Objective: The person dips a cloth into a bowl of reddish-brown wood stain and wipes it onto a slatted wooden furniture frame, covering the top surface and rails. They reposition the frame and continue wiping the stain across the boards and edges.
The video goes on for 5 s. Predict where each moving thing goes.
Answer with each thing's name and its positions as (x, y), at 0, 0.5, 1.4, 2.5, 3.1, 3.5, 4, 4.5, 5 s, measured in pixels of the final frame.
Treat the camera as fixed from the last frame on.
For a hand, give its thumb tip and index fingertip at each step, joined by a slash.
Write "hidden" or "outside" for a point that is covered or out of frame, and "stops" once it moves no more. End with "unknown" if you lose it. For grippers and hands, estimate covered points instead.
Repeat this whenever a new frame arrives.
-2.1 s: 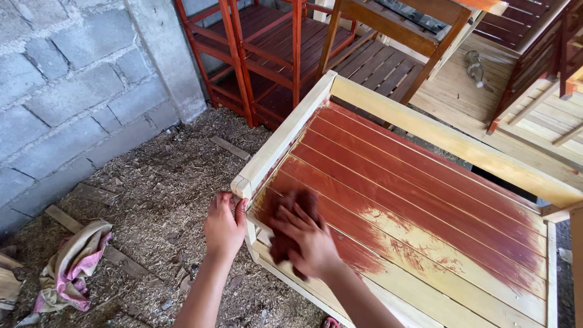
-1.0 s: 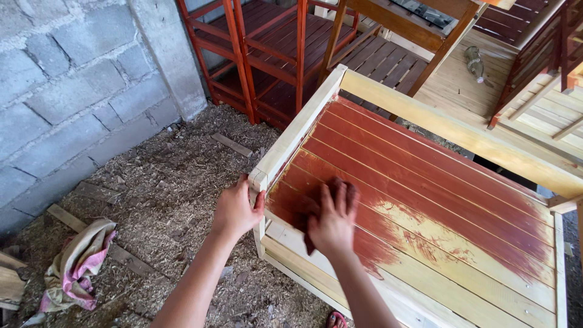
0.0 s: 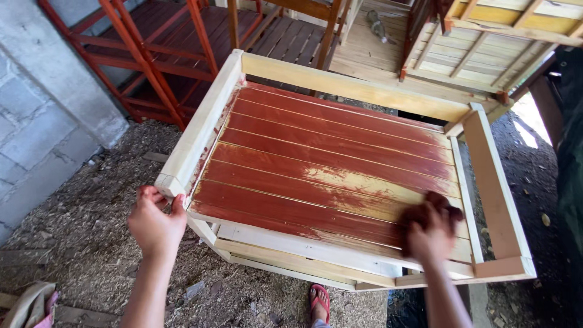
stain-soaked reddish-brown cloth: (428, 221) (237, 174) (273, 189) (261, 196) (287, 199) (455, 225) (268, 149) (452, 203) (307, 144)
left hand: (179, 198)/(161, 193) (184, 202)/(151, 194) (254, 196)/(252, 177) (196, 225)/(198, 212) (245, 207)/(248, 195) (290, 178)/(282, 158) (264, 170)/(255, 150) (273, 171)/(266, 153) (262, 151)/(255, 134)
right hand: (414, 224)/(428, 200) (224, 198)/(223, 169) (256, 203)/(261, 183) (253, 219)/(253, 189) (289, 219)/(284, 190) (438, 227)/(457, 209) (256, 168)/(254, 145) (444, 207)/(449, 183) (298, 172)/(295, 145)

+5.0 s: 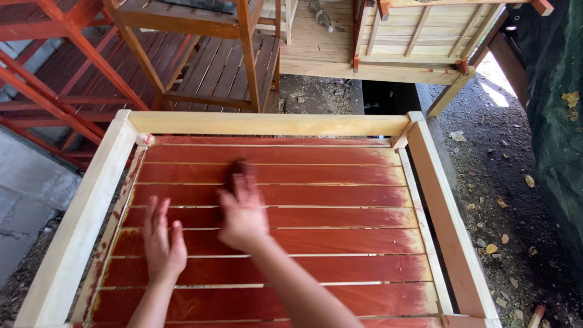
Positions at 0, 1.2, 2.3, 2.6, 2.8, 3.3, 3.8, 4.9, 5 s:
stain-soaked reddish-brown cloth: (238, 190) (341, 167) (383, 175) (380, 162) (375, 160) (376, 163) (399, 198) (398, 176) (401, 205)
left hand: (177, 219)/(168, 199) (307, 174)/(303, 157) (302, 174)/(297, 160) stops
right hand: (232, 227)/(224, 194) (342, 189)/(340, 163) (376, 202)/(380, 173) (366, 165)/(375, 137) (364, 161)/(371, 144) (361, 171)/(372, 144) (388, 220)/(399, 193) (377, 187)/(395, 160) (385, 222)/(402, 195)

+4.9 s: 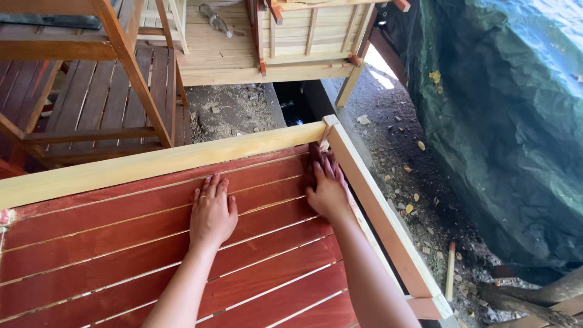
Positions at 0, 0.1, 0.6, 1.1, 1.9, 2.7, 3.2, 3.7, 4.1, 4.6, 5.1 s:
stain-soaked reddish-brown cloth: (322, 171) (331, 197) (327, 171) (344, 218) (336, 196) (363, 241) (375, 260) (375, 258) (373, 264) (358, 274) (355, 261)
left hand: (230, 197)/(223, 179) (230, 197)/(224, 179) (231, 198)/(223, 180) (232, 196)/(224, 177) (278, 227)/(272, 205) (281, 229)/(272, 206) stops
right hand: (306, 186)/(316, 157) (321, 217)/(330, 187) (309, 184)/(325, 158) (331, 236)/(344, 208) (323, 210)/(338, 183) (352, 255)/(373, 225) (361, 264)/(387, 242) (367, 271)/(385, 247) (356, 277)/(375, 251) (357, 308)/(343, 281) (368, 286)/(360, 258)

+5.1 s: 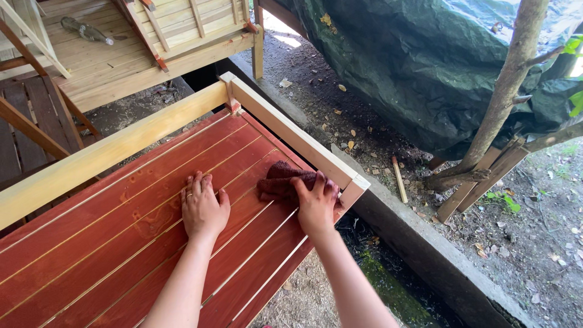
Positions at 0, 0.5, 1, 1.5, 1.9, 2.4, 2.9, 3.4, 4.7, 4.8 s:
stain-soaked reddish-brown cloth: (291, 183) (295, 183) (291, 179) (294, 181) (294, 182) (294, 182) (293, 180) (294, 182) (288, 201) (286, 198)
right hand: (308, 198)/(294, 180) (301, 206)/(294, 183) (291, 194)/(294, 176) (292, 195)/(298, 172) (290, 197)/(294, 175) (287, 196)/(295, 172) (289, 195)/(296, 173) (289, 196)/(295, 173) (279, 224)/(282, 186) (277, 217)/(277, 181)

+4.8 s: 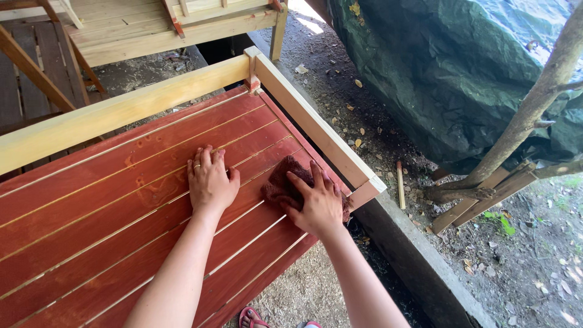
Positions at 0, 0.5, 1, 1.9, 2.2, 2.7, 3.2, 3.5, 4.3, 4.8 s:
stain-soaked reddish-brown cloth: (297, 189) (268, 206) (211, 243) (96, 300) outside (175, 190) outside outside outside outside
left hand: (231, 169)/(219, 151) (158, 255)/(145, 237) (91, 313)/(74, 306) outside outside outside outside outside outside outside
right hand: (286, 207)/(291, 170) (269, 233)/(265, 196) (226, 261)/(209, 224) outside/(65, 309) outside (185, 205)/(167, 178) outside outside outside outside

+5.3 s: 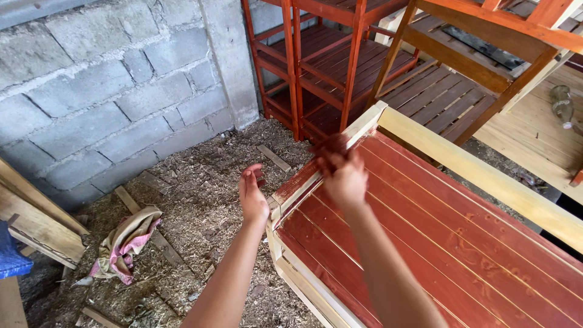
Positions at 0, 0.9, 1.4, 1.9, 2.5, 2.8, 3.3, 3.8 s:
stain-soaked reddish-brown cloth: (335, 157) (292, 197) (294, 202) (289, 206) (362, 190) (368, 183) (377, 187) (391, 126)
left hand: (248, 169)/(263, 163) (226, 180)/(253, 179) (237, 181)/(259, 182) (248, 177)/(267, 181) (275, 156)/(285, 161) (294, 159)/(304, 166) (326, 149)/(331, 156) (350, 181)/(382, 143)
right hand: (318, 163)/(324, 155) (270, 203)/(274, 194) (273, 205)/(277, 193) (275, 213)/(280, 198) (356, 163)/(370, 161) (362, 160)/(376, 159) (373, 167)/(380, 161) (390, 97)/(400, 96)

